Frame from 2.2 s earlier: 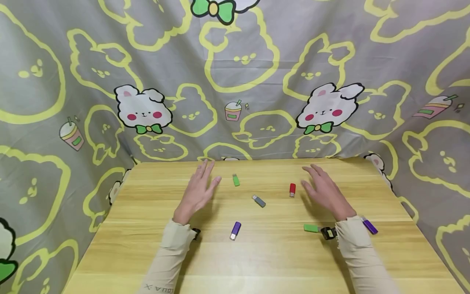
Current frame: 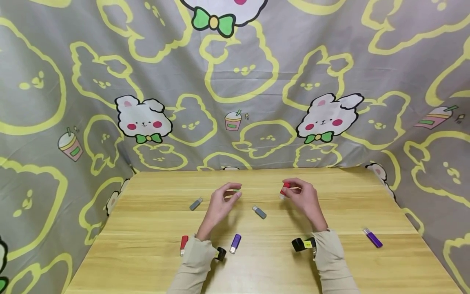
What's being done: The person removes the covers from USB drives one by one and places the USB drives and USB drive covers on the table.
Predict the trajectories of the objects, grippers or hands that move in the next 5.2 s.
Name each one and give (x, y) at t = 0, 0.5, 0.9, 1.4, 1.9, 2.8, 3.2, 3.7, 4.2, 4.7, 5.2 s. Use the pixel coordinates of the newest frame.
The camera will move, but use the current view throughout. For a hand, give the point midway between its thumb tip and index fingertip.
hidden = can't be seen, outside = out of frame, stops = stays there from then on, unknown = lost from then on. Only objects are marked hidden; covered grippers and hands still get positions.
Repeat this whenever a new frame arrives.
red USB drive: (286, 187) (270, 190) (256, 194) (251, 196) (250, 196) (251, 196) (252, 197) (253, 198) (259, 198) (266, 192) (264, 181)
clear USB cover: (282, 194) (263, 192) (251, 194) (246, 195) (245, 195) (246, 194) (247, 195) (248, 196) (237, 192) stops
right hand: (284, 187) (273, 189) (261, 194) (254, 197) (252, 198) (254, 199) (255, 199) (255, 200) (261, 199) (267, 193) (265, 179)

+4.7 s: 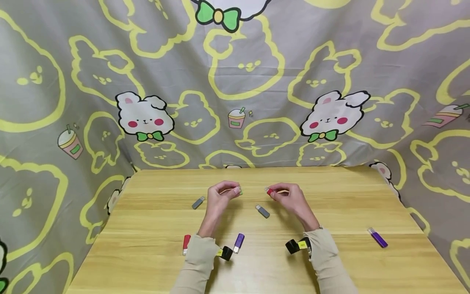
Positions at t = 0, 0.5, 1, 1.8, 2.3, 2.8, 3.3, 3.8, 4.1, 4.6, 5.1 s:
red USB drive: (270, 191) (267, 179) stops
clear USB cover: (240, 190) (238, 190) (238, 191) (240, 192) (241, 192) (251, 183) (259, 178) (258, 180) stops
left hand: (239, 188) (237, 189) (238, 190) (239, 192) (242, 192) (251, 183) (259, 178) (259, 180) (258, 180) (259, 174) (247, 178)
right hand: (271, 192) (269, 178) (268, 178) (271, 175) (275, 182) (286, 186) (300, 186) (304, 186) (305, 186) (303, 187) (294, 187)

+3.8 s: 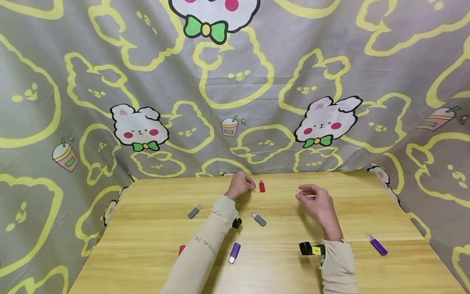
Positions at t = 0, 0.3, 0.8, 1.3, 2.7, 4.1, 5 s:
gray USB drive: (260, 220) (260, 220) (260, 220) (260, 220) (257, 219) (252, 205) (259, 204)
clear USB cover: (254, 215) (254, 215) (254, 215) (254, 215) (253, 217) (248, 204) (239, 198)
left hand: (255, 187) (255, 188) (254, 181) (242, 186) (239, 202) (249, 204) (241, 198)
right hand: (299, 193) (300, 193) (298, 194) (289, 194) (256, 220) (253, 207) (260, 206)

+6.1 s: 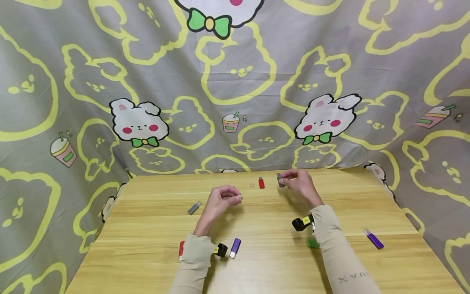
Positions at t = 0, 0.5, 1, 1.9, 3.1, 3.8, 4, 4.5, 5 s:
clear USB cover: (241, 197) (240, 197) (240, 198) (241, 198) (269, 181) (276, 182) hidden hidden hidden
left hand: (241, 198) (240, 198) (240, 199) (242, 199) (270, 181) (277, 182) (277, 183) (277, 183) (272, 175)
right hand: (282, 180) (280, 177) (281, 179) (289, 182) (310, 201) (322, 202) stops

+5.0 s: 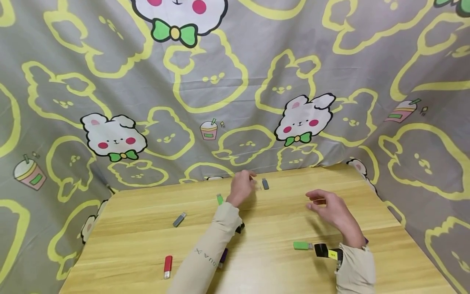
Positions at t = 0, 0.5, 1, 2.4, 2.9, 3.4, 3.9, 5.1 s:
purple USB drive: (361, 238) (361, 238) (361, 238) (356, 230) (331, 213) (298, 195) (265, 192) (241, 202)
clear USB cover: hidden hidden hidden (351, 229) (326, 210) (293, 193) (260, 191) (236, 201)
left hand: (256, 179) (239, 184) (229, 192) (222, 195) (224, 197) (228, 197) (231, 197) (238, 200)
right hand: (308, 202) (304, 203) (300, 203) (355, 233) (329, 216) (297, 196) (265, 193) (241, 203)

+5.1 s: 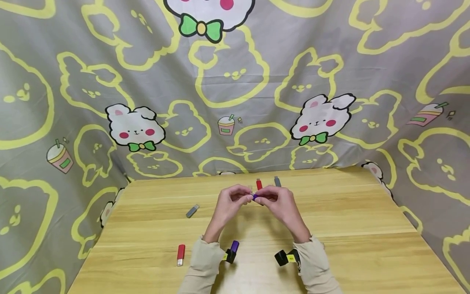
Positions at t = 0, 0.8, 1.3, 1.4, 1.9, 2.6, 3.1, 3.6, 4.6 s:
purple USB drive: (256, 197) (254, 198) (264, 197) (267, 196) (292, 182) stops
clear USB cover: (251, 196) (250, 196) (245, 195) (245, 195) (243, 195) (242, 195) (241, 195) (243, 196) (255, 195)
left hand: (252, 196) (251, 196) (245, 195) (245, 195) (242, 196) (242, 196) (241, 197) (243, 197) (256, 194)
right hand: (255, 198) (256, 200) (266, 199) (268, 197) (293, 179) (297, 179) (297, 179) (301, 178) (321, 193)

